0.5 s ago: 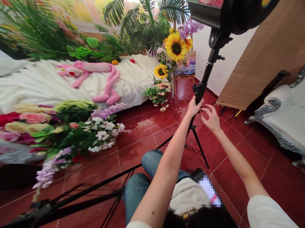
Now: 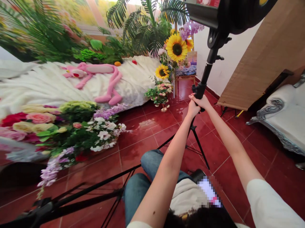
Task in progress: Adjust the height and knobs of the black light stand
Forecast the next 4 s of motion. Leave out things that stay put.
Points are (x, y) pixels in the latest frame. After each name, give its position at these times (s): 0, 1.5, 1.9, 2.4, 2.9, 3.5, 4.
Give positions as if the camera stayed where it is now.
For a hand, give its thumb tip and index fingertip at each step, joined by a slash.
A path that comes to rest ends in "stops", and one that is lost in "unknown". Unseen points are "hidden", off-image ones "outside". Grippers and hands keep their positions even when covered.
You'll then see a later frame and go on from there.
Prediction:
black light stand with boxy studio lamp: (201, 90) (202, 90) (202, 90) (202, 90) (201, 91) (202, 91) (201, 96)
left hand: (202, 103)/(200, 96) (202, 98)/(202, 100) (202, 97)/(201, 100) (201, 98)/(201, 101) (201, 97)/(201, 101) (201, 97)/(201, 101) (169, 126)/(170, 125)
right hand: (190, 98)/(192, 98) (200, 116)/(206, 114) (202, 107)/(203, 113) (200, 110)/(203, 113) (201, 109)/(203, 114) (203, 106)/(199, 116) (205, 108)/(199, 122)

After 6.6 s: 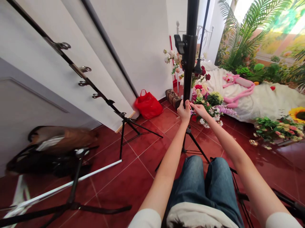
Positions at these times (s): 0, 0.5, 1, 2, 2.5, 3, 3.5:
right hand: (189, 101)/(195, 110) (186, 107)/(193, 107) (187, 102)/(191, 108) (183, 100)/(186, 99) (190, 104)/(193, 109) (192, 107)/(191, 105) (187, 102)/(191, 107)

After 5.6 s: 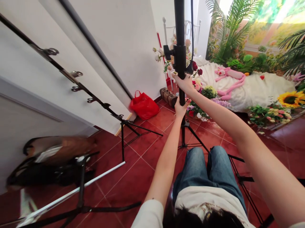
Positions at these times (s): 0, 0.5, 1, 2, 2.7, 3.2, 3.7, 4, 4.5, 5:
right hand: (171, 72)/(174, 79) (174, 96)/(178, 98) (177, 105)/(179, 101) (188, 96)/(189, 103) (184, 97)/(186, 100) unknown

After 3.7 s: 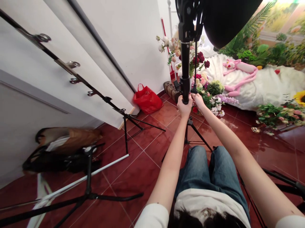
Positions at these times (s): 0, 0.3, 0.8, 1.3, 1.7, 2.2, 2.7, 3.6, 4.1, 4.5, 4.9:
black light stand with boxy studio lamp: (295, 190) (295, 190) (295, 190) (295, 190) (295, 190) (295, 190) outside outside outside outside outside
black light stand with round reflector lamp: (185, 90) (186, 90) (186, 90) (185, 89) (181, 100) (188, 121) stops
left hand: (190, 96)/(187, 98) (190, 95)/(187, 98) (190, 96)/(186, 98) (190, 96)/(187, 98) (192, 116)/(186, 113) outside outside outside outside outside outside

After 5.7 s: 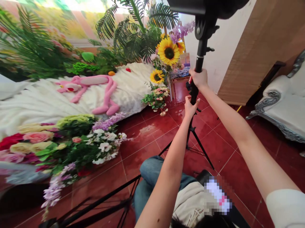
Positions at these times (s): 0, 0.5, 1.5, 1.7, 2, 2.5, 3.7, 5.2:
black light stand with boxy studio lamp: (194, 92) (194, 94) (195, 94) (195, 94) (194, 95) (195, 95) (195, 94) (180, 141)
right hand: (188, 65)/(189, 73) (186, 73)/(188, 80) (199, 107)/(199, 114) (200, 109)/(200, 114) (199, 111)/(201, 112) (200, 108)/(200, 114) (201, 106)/(200, 116) outside

